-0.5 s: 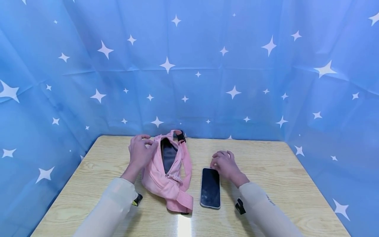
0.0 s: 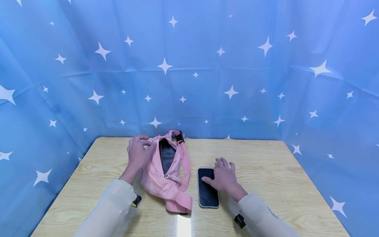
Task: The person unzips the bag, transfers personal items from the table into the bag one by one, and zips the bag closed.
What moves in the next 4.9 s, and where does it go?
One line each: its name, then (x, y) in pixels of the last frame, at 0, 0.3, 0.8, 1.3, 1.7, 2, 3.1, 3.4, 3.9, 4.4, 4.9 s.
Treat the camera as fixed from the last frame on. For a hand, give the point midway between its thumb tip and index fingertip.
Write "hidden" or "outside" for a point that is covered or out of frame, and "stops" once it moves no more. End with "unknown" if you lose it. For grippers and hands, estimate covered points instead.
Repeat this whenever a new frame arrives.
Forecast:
black smartphone: (208, 188) (205, 188) (204, 187) (204, 186) (205, 175) (201, 158) (169, 150) (166, 154) (168, 156) (168, 157) hidden
left hand: (159, 145) (159, 145) (159, 146) (158, 146) (158, 146) (159, 148) (160, 143) (160, 141) (164, 142) (163, 141) (165, 136)
right hand: (214, 177) (208, 178) (208, 184) (211, 180) (216, 168) (214, 153) (179, 145) (173, 152) (169, 151) (172, 151) (173, 166)

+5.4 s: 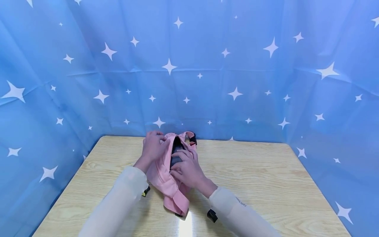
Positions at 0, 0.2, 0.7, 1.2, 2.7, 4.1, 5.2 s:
pink waist bag: (168, 169) (169, 169) (172, 168) (173, 168) (174, 172) (172, 174) (191, 168)
left hand: (172, 140) (170, 144) (174, 173) (174, 176) (181, 169) (162, 158) (197, 172)
right hand: (176, 172) (179, 172) (182, 170) (185, 162) (198, 152) (224, 148) (247, 152)

